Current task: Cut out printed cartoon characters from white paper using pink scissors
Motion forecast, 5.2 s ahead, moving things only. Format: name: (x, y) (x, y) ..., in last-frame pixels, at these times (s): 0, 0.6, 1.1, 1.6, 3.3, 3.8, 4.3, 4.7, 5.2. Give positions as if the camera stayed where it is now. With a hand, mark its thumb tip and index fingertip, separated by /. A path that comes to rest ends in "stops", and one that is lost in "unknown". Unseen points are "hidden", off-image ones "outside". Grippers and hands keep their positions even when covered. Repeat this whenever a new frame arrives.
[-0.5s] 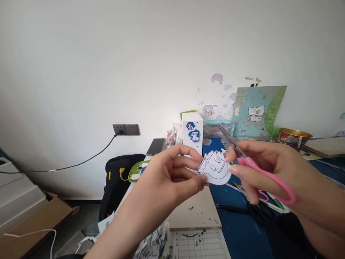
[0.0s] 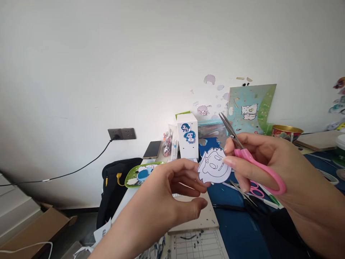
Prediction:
white paper cartoon head cutout: (215, 166) (204, 179) (197, 175) (195, 180) (187, 179) (193, 179) (189, 180) (186, 180) (193, 182)
pink-handled scissors: (244, 154) (232, 163) (237, 162) (233, 184) (226, 191) (232, 183) (229, 189) (236, 176) (229, 170)
left hand: (210, 200)/(201, 172) (215, 181)/(201, 179) (204, 165)/(201, 174) (203, 169)/(204, 182) (197, 169)/(193, 185) (204, 170)/(203, 183) (200, 167)/(198, 181) (202, 171)/(196, 183) (214, 180)/(209, 199)
right hand: (217, 159)/(225, 159) (207, 171)/(215, 168) (215, 179)/(217, 168) (221, 202)/(222, 205) (214, 203)/(208, 205) (220, 209)/(236, 202) (222, 214)/(210, 209) (222, 202)/(214, 193) (206, 183)/(215, 185)

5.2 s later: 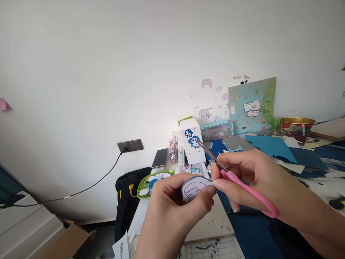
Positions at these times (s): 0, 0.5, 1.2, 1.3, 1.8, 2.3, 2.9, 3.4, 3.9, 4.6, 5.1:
white paper cartoon head cutout: (197, 191) (189, 191) (190, 193) (190, 193) (190, 193) (190, 188) (188, 185) (183, 179) (168, 170) (169, 182) (169, 184)
pink-handled scissors: (231, 176) (245, 198) (247, 207) (247, 207) (245, 207) (239, 202) (232, 168) (229, 153) (231, 159) (235, 193) (237, 201)
left hand: (217, 187)/(214, 206) (206, 185)/(204, 213) (212, 192)/(213, 218) (212, 193)/(214, 218) (211, 197)/(213, 222) (211, 189)/(209, 212) (207, 186)/(206, 210) (200, 176)/(199, 194) (184, 164)/(183, 177) (192, 182)/(187, 201) (193, 184)/(191, 203)
right hand: (209, 190)/(219, 192) (235, 236)/(225, 213) (237, 246)/(224, 231) (237, 245)/(224, 232) (238, 238)/(227, 228) (236, 250)/(218, 219) (230, 200)/(211, 170) (225, 163)/(218, 153) (215, 161)/(207, 174) (222, 232)/(233, 211) (229, 222)/(224, 225)

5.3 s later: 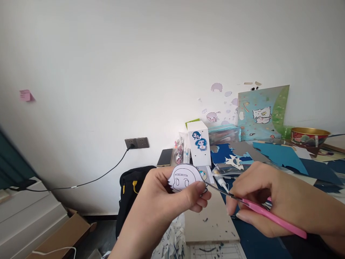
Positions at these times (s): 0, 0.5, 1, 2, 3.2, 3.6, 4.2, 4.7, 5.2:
white paper cartoon head cutout: (185, 178) (187, 179) (188, 178) (202, 158) (211, 167) (212, 171) (215, 182) (217, 186) (218, 188)
pink-handled scissors: (248, 203) (249, 202) (253, 189) (244, 168) hidden hidden hidden (272, 222) (272, 224)
left hand: (209, 182)/(209, 198) (209, 184)/(209, 199) (210, 187)/(210, 201) (202, 163)/(193, 149) (207, 178)/(209, 168) (206, 180)/(209, 173) (212, 190)/(214, 182) (214, 194)/(217, 186) (215, 196)/(218, 190)
right hand: (240, 219)/(236, 224) (240, 214)/(238, 225) (234, 204)/(233, 205) (231, 188)/(224, 170) unknown

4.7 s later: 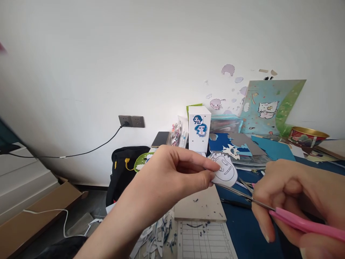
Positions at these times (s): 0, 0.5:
right hand: outside/(269, 247) outside/(269, 256)

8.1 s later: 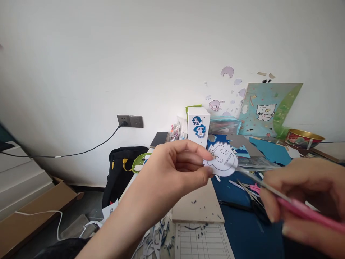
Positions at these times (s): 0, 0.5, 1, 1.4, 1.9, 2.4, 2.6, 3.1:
white paper cartoon head cutout: (222, 160) (222, 160) (222, 171) (215, 166) (213, 169) (210, 164) (205, 165) (192, 160)
pink-handled scissors: hidden (260, 154) (258, 158) (257, 162) (262, 159) (242, 157) (252, 155) (273, 162)
left hand: (218, 173)/(211, 164) (233, 177)/(213, 160) (245, 181)/(236, 173) (233, 165)/(218, 168) (233, 163)/(228, 172) (235, 164)/(227, 176) (235, 169)/(221, 182) (219, 159)/(212, 186)

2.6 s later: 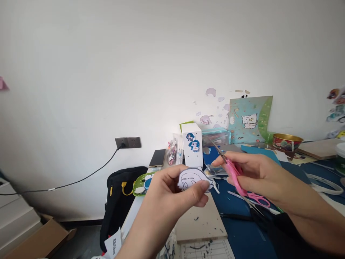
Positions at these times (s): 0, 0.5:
white paper cartoon head cutout: (194, 181) (184, 178)
pink-handled scissors: (231, 168) (239, 173)
left hand: (214, 181)/(206, 193) (202, 175)/(198, 197)
right hand: (224, 181)/(210, 170) (228, 187)/(223, 189)

